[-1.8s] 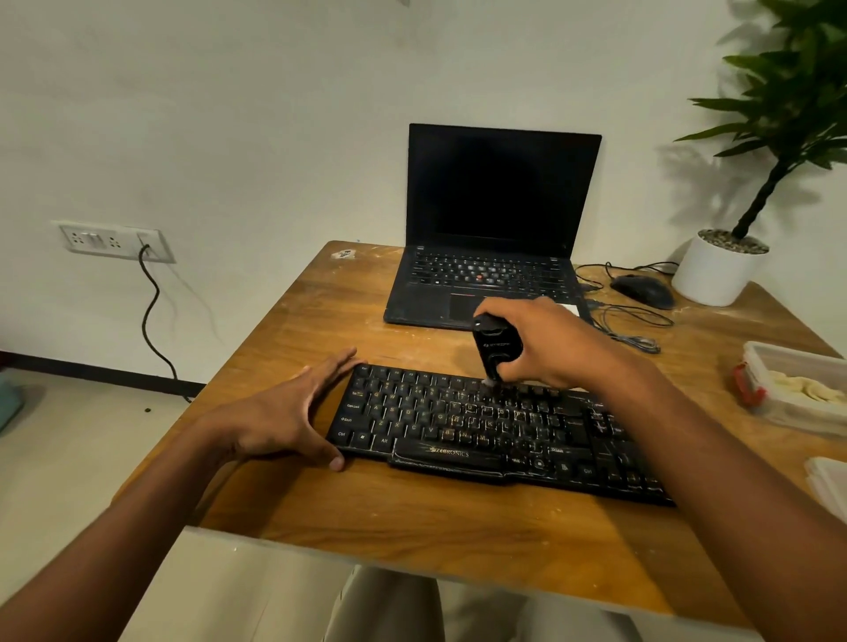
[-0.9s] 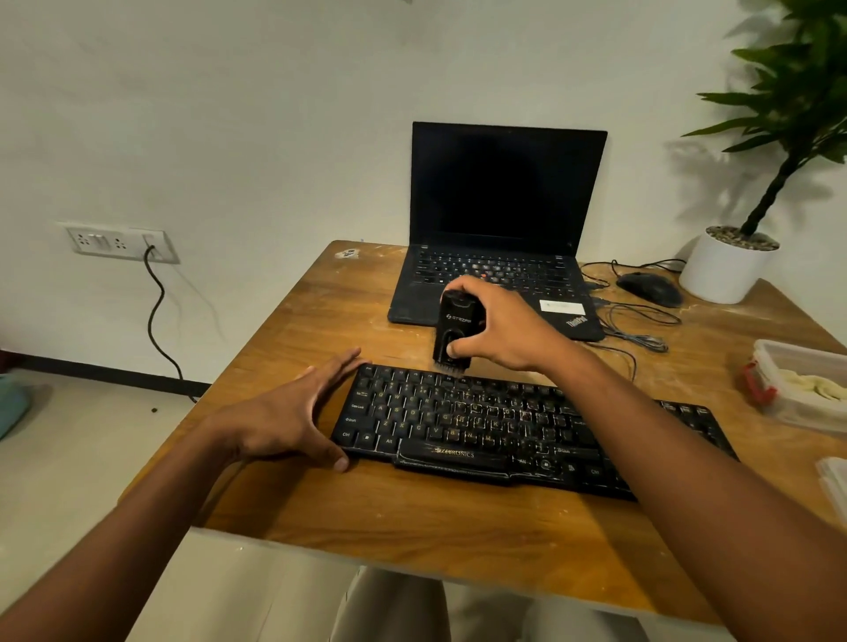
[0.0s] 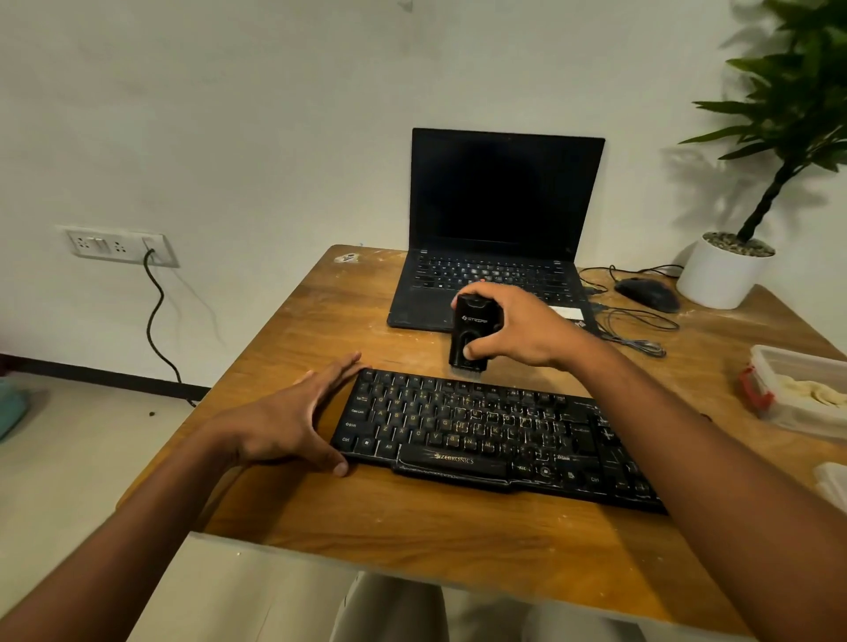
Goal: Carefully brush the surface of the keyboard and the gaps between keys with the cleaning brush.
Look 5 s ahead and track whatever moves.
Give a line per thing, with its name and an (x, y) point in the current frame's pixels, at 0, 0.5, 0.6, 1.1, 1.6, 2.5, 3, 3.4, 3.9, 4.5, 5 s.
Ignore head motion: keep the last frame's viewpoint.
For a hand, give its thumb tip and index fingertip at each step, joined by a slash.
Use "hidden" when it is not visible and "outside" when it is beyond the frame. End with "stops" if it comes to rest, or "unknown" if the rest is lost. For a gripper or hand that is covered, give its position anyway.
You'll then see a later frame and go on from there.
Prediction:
black cleaning brush: (474, 331) (480, 335) (459, 338) (464, 343) (456, 349) (489, 363) (491, 366) (480, 366) (472, 353) (457, 348) (472, 349)
right hand: (468, 355)/(456, 306) (476, 358)/(457, 307) (454, 362)/(440, 311) (460, 366)/(443, 315) (452, 372)/(434, 319) (490, 385)/(460, 336) (492, 388)/(462, 338) (485, 384)/(453, 345) (466, 374)/(452, 323) (447, 370)/(449, 320) (467, 375)/(445, 313)

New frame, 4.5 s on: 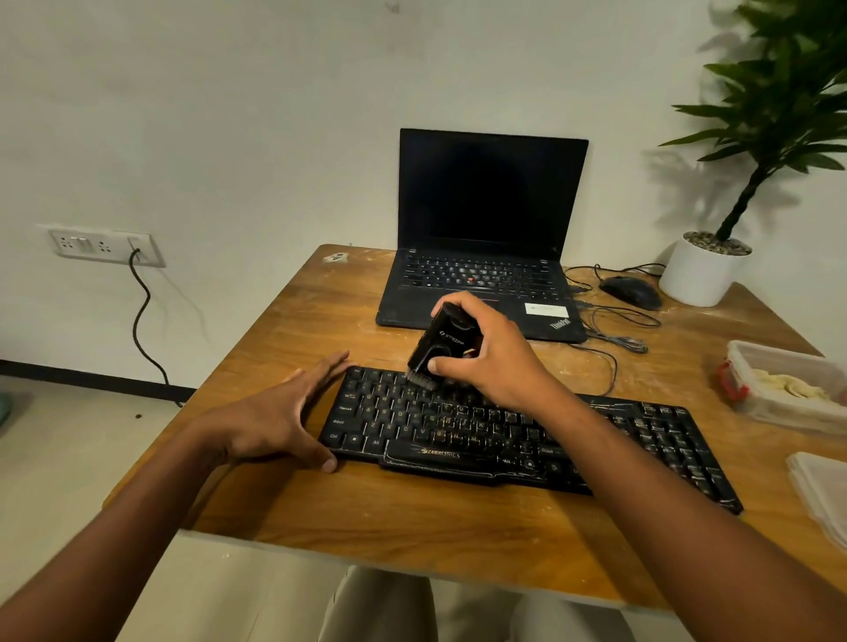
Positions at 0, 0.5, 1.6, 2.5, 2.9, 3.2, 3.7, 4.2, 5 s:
black cleaning brush: (443, 344) (458, 345) (462, 362) (464, 375) (447, 372) (496, 371) (458, 369) (466, 363) (474, 378)
left hand: (336, 470)/(348, 348) (335, 470)/(349, 348) (335, 469)/(348, 349) (335, 469)/(347, 347) (335, 473)/(352, 349) (333, 470)/(353, 348) (411, 470)/(431, 356) stops
right hand: (433, 366)/(435, 316) (453, 370)/(431, 310) (462, 382)/(433, 334) (459, 395)/(439, 346) (438, 394)/(422, 341) (487, 392)/(468, 340) (451, 391)/(435, 339) (459, 385)/(440, 334) (468, 398)/(445, 349)

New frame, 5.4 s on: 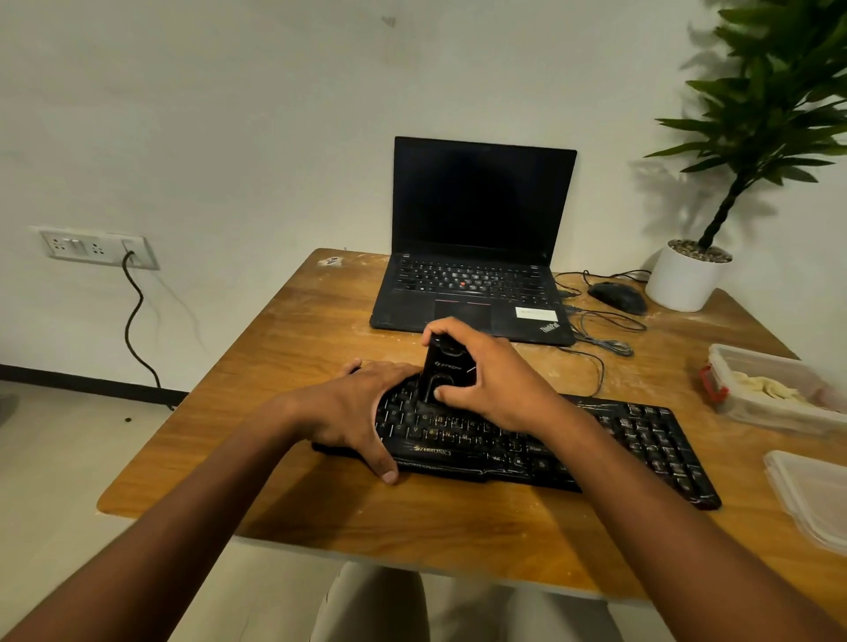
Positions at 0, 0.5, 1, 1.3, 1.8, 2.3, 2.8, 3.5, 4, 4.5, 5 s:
black cleaning brush: (446, 371) (445, 370) (440, 374) (460, 374) (462, 382) (478, 381) (469, 381) (444, 383) (451, 382) (424, 390) (422, 385)
right hand: (438, 389)/(425, 340) (439, 390)/(428, 339) (433, 392)/(419, 342) (458, 394)/(428, 345) (461, 404)/(431, 359) (476, 405)/(445, 358) (466, 400)/(438, 352) (437, 404)/(422, 351) (442, 405)/(427, 351) (414, 414)/(398, 355) (414, 409)/(397, 351)

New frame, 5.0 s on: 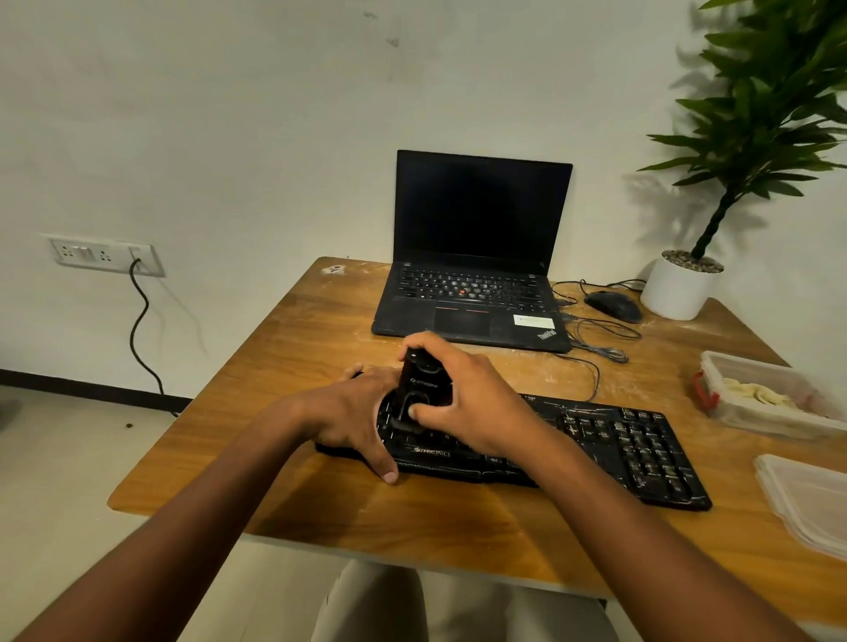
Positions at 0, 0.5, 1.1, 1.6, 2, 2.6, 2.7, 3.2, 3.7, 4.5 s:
black cleaning brush: (422, 388) (444, 389) (451, 393) (455, 396) (446, 382) (436, 396) (452, 400) (450, 396) (449, 397) (380, 395)
left hand: (405, 471)/(425, 378) (402, 467)/(424, 364) (401, 468)/(422, 363) (401, 466)/(423, 363) (402, 468)/(426, 368) (403, 472)/(421, 371) (402, 472)/(423, 369) (402, 468)/(422, 363) (402, 466)/(424, 364) (365, 473)/(385, 380)
right hand: (414, 411)/(399, 354) (435, 411)/(424, 357) (438, 417)/(428, 363) (442, 419)/(427, 366) (437, 405)/(424, 353) (428, 420)/(408, 362) (444, 424)/(421, 371) (438, 418)/(420, 365) (438, 418)/(419, 363) (374, 414)/(346, 360)

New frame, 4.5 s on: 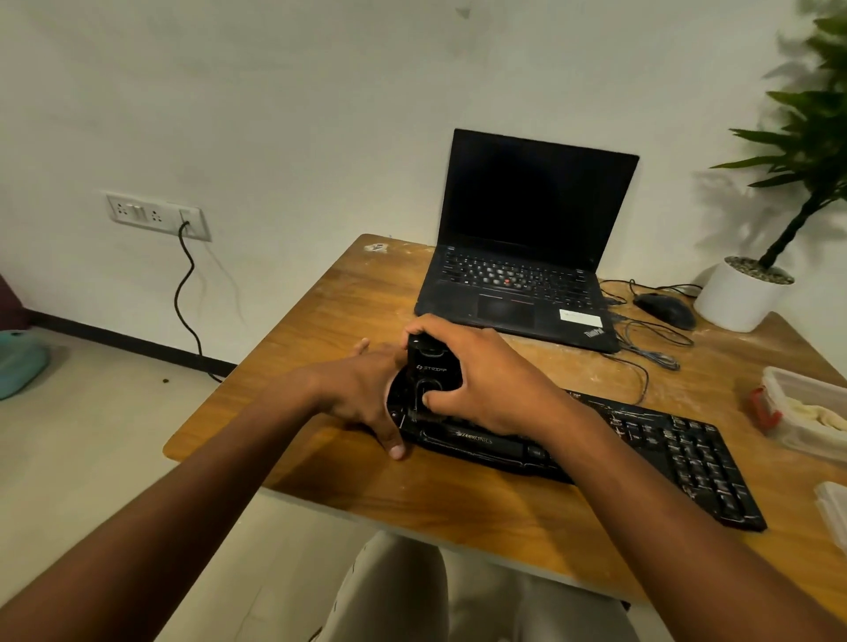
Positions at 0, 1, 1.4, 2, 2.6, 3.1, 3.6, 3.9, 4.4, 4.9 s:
black cleaning brush: (433, 376) (458, 373) (489, 394) (495, 386) (500, 387) (484, 392) (460, 411) (458, 434) (458, 429) (445, 411)
left hand: (406, 451)/(429, 362) (406, 450)/(430, 337) stops
right hand: (424, 395)/(402, 337) (445, 385)/(431, 331) (482, 418)/(453, 361) (487, 411)/(467, 355) (485, 411)/(474, 351) (469, 413)/(461, 353) (450, 432)/(435, 375) (454, 449)/(435, 401) (451, 442)/(431, 389) (435, 429)/(419, 371)

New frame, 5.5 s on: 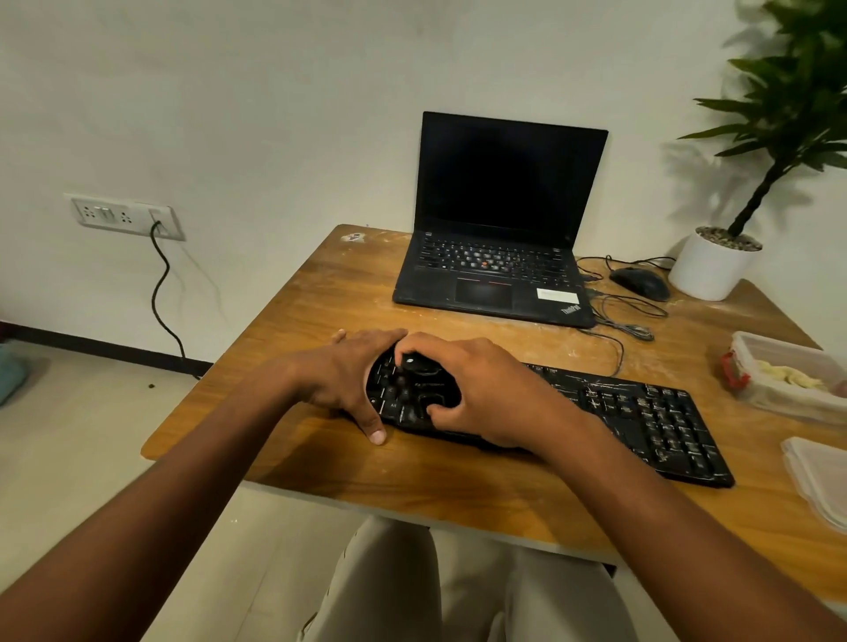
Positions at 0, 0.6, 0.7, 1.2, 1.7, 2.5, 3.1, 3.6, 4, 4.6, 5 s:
black cleaning brush: (430, 387) (446, 389) (444, 380) (486, 390) (490, 396) (475, 396) (504, 402) (466, 376) (481, 393) (478, 377) (482, 394)
right hand: (424, 410)/(392, 354) (449, 417)/(404, 366) (441, 404)/(410, 352) (478, 414)/(452, 360) (485, 424)/(455, 371) (464, 420)/(446, 361) (496, 429)/(471, 374) (451, 398)/(443, 338) (467, 415)/(452, 359) (462, 401)/(457, 342) (471, 418)/(457, 362)

